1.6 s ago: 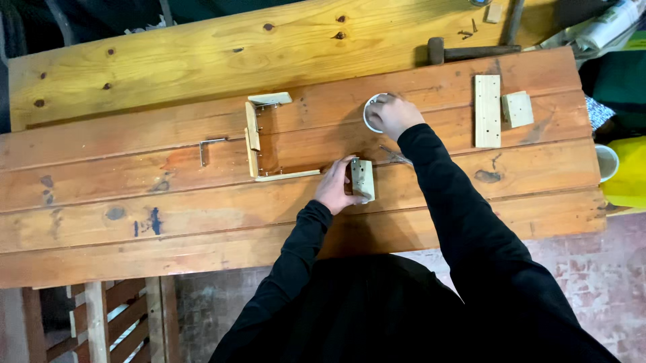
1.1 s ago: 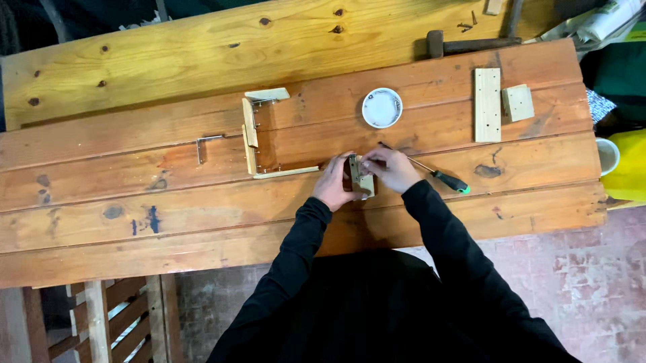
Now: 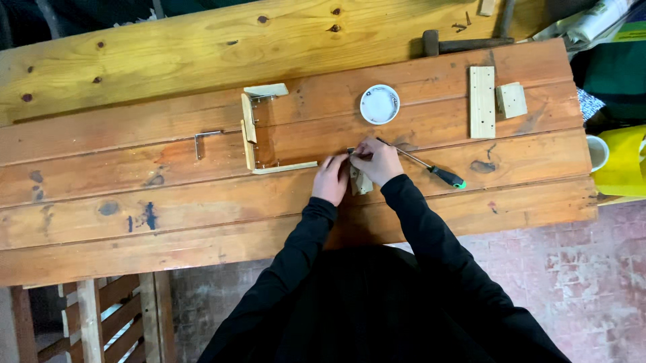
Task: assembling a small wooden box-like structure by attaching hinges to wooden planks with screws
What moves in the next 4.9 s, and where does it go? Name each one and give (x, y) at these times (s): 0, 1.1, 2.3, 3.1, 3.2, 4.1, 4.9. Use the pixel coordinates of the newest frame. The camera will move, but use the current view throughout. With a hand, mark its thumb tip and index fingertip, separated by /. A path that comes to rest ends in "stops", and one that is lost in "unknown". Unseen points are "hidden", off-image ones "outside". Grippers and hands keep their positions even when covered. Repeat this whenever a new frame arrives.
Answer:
screwdriver with black and green handle: (429, 168) (454, 160) (361, 146) (361, 145) (358, 150) (363, 144) (308, 201)
metal angle bracket: (351, 154) (353, 162) (351, 162) (351, 166) (350, 166) (349, 170) (349, 163)
right hand: (351, 160)/(358, 152) (457, 167)/(477, 146) (363, 151)/(363, 136) (356, 146)/(363, 121) (370, 152)/(361, 139) (342, 156)/(364, 129) (320, 253)/(285, 235)

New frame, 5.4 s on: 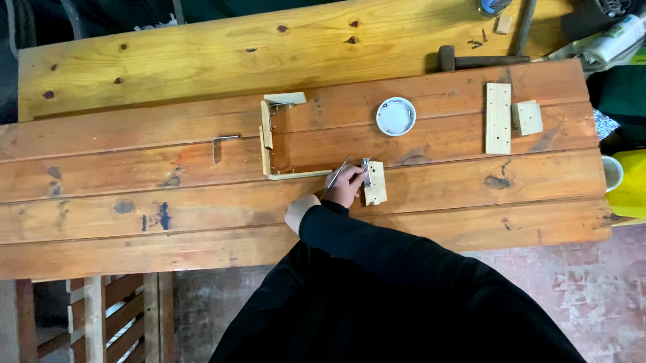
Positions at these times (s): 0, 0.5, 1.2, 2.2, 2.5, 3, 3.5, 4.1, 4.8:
screwdriver with black and green handle: (332, 183) (386, 172) (410, 165) (396, 170) (438, 172) (485, 174) (516, 175) (523, 171) (523, 171)
short wooden plank with holes: (376, 184) (376, 184) (378, 184) (376, 185) (376, 187) (377, 190) (387, 201) (397, 214) (399, 213)
long wooden plank with holes: (498, 119) (498, 119) (498, 119) (498, 119) (498, 119) (498, 119) (498, 119) (503, 117) (401, 176)
metal angle bracket: (366, 172) (367, 172) (369, 173) (367, 174) (367, 174) (368, 178) (386, 189) (406, 203) (410, 202)
left hand: (366, 176)/(363, 173) (365, 174)/(364, 172) (367, 173)/(364, 171) (368, 174)/(365, 171) (366, 174)/(365, 172) (368, 174)/(366, 171) (385, 189)/(385, 184) (400, 200)/(402, 198) (367, 196)/(362, 179)
right hand: (289, 231)/(293, 220) (390, 182)/(393, 160) (398, 169)/(406, 161) (389, 163)/(393, 157) (381, 160)/(385, 154) (384, 152)/(389, 161) (500, 185)/(515, 178) (483, 150)/(506, 155) (429, 186)/(434, 161)

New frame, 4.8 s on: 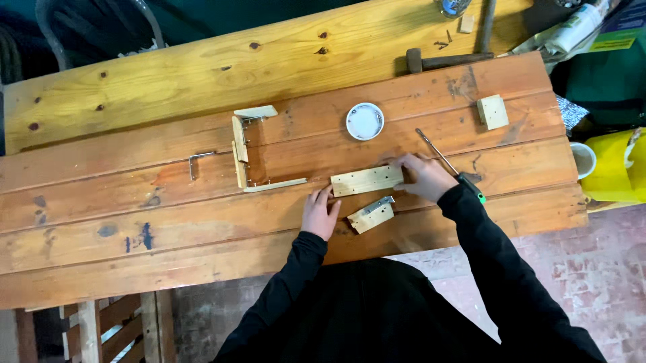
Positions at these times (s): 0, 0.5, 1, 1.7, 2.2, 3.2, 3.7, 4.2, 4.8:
short wooden plank with holes: (371, 217) (370, 217) (336, 217) (324, 194) (331, 161) stops
long wooden plank with holes: (366, 180) (363, 184) (363, 184) (354, 187) (352, 203) stops
metal angle bracket: (378, 205) (376, 204) (356, 197) (337, 185) (346, 174) stops
left hand: (339, 202)/(332, 186) (367, 241)/(349, 203) (342, 238)/(329, 210) (336, 212)/(326, 212) (340, 192)/(331, 183) (344, 194)/(348, 178) (344, 196)/(350, 181) (345, 195)/(350, 182) (341, 198)/(344, 191)
right hand: (395, 187)/(397, 163) (390, 197)/(389, 188) (369, 199)/(368, 191) (353, 186)/(352, 175) (352, 186)/(356, 183) (355, 186)/(356, 181) (356, 183)/(356, 182) (355, 181)/(356, 181) (346, 168)/(344, 145)

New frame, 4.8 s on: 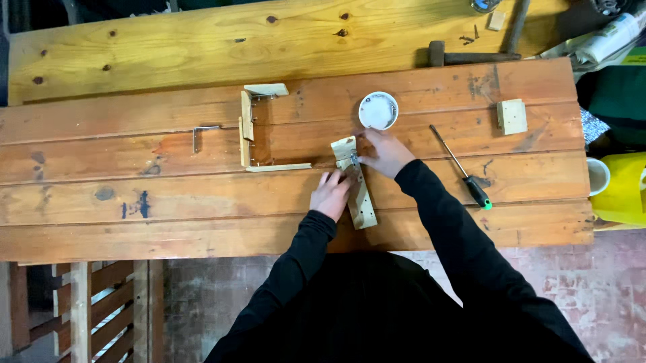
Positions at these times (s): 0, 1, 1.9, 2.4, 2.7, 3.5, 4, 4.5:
right hand: (356, 159)/(357, 134) (362, 155)/(367, 150) (360, 164)/(363, 162) (360, 165)/(363, 163) (361, 166)/(363, 163) (359, 162)/(362, 161) (375, 125)/(374, 121) (377, 124)/(375, 122)

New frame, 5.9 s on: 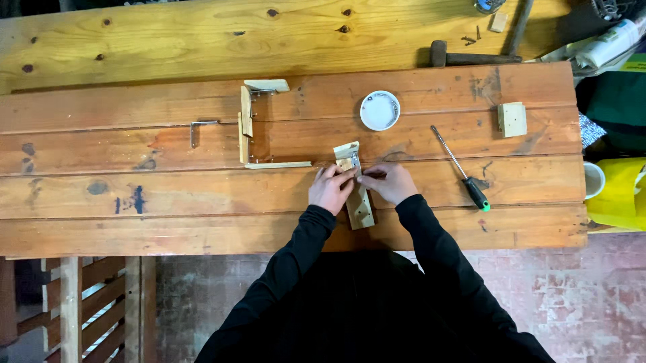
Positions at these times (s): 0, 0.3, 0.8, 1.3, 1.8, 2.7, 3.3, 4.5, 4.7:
screwdriver with black and green handle: (463, 174) (463, 174) (463, 174) (463, 174) (463, 174) (460, 176) (397, 174) (367, 174) (367, 174)
right hand: (359, 178)/(362, 174) (363, 177)/(363, 174) (365, 177)/(365, 174) (362, 178)/(364, 175) (359, 178)/(364, 176) (458, 183)/(478, 171) (393, 174)/(402, 157) (369, 170)/(388, 173) (369, 181)/(364, 170)

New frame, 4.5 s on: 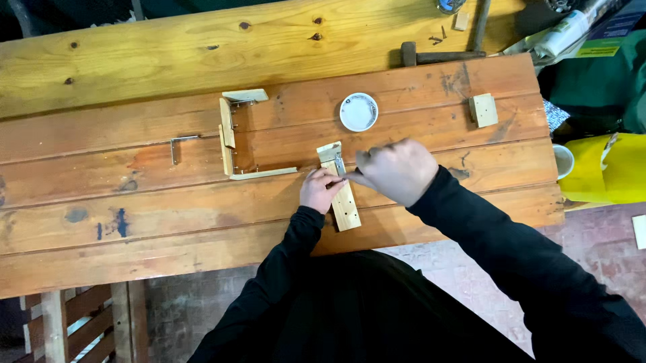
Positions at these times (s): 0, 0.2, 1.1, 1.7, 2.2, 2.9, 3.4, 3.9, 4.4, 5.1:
screwdriver with black and green handle: (354, 171) (354, 171) (351, 169) (357, 163) hidden hidden hidden hidden hidden (428, 172)
right hand: (356, 168)/(374, 169) (357, 178)/(351, 168) (352, 178)/(356, 160) (361, 177)/(359, 169) (344, 183)/(353, 180) (354, 175)/(349, 185) (339, 178)/(342, 181) (335, 180)/(351, 191) (337, 171)/(347, 171) (441, 181)/(442, 169)

